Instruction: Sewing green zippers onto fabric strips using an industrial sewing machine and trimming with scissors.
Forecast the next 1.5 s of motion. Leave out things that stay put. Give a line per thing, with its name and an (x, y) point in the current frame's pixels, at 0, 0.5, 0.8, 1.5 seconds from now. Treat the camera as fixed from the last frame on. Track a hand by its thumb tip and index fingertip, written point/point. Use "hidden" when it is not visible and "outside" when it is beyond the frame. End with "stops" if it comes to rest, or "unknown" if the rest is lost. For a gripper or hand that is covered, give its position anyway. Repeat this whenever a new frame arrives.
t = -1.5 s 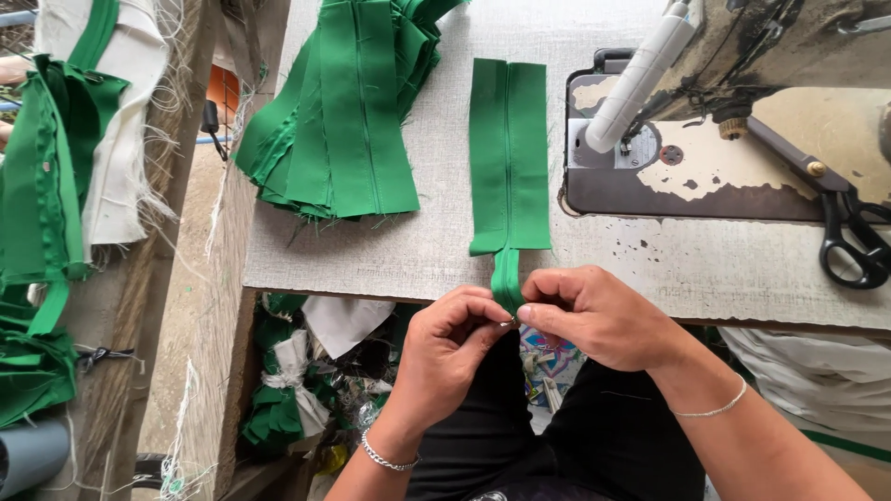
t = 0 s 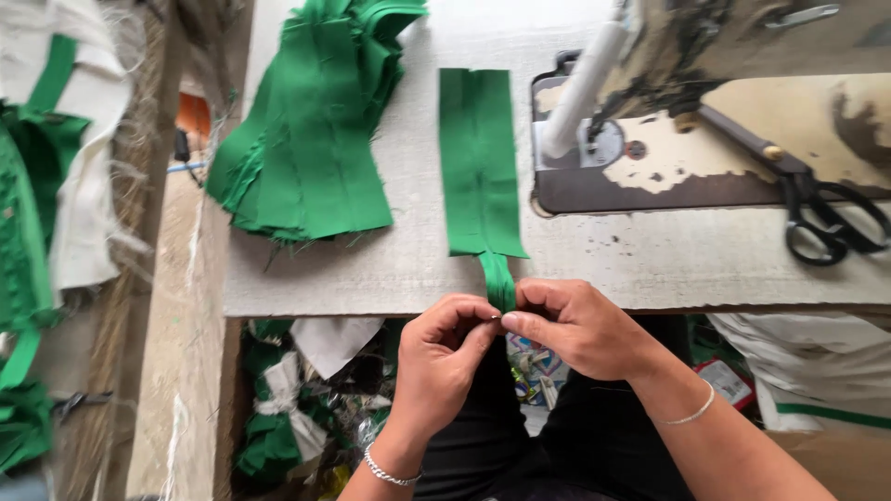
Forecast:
green fabric strip with zipper: (480, 177) (494, 129) (498, 119) (504, 127)
small metal zipper slider: (496, 319) (546, 257) (576, 220) (649, 131)
left hand: (496, 321)/(499, 322) (625, 182)/(621, 179) (637, 147)/(631, 146) (656, 153)/(604, 145)
right hand: (509, 319)/(516, 333) (628, 181)/(620, 194) (641, 148)/(633, 161) (654, 155)/(650, 164)

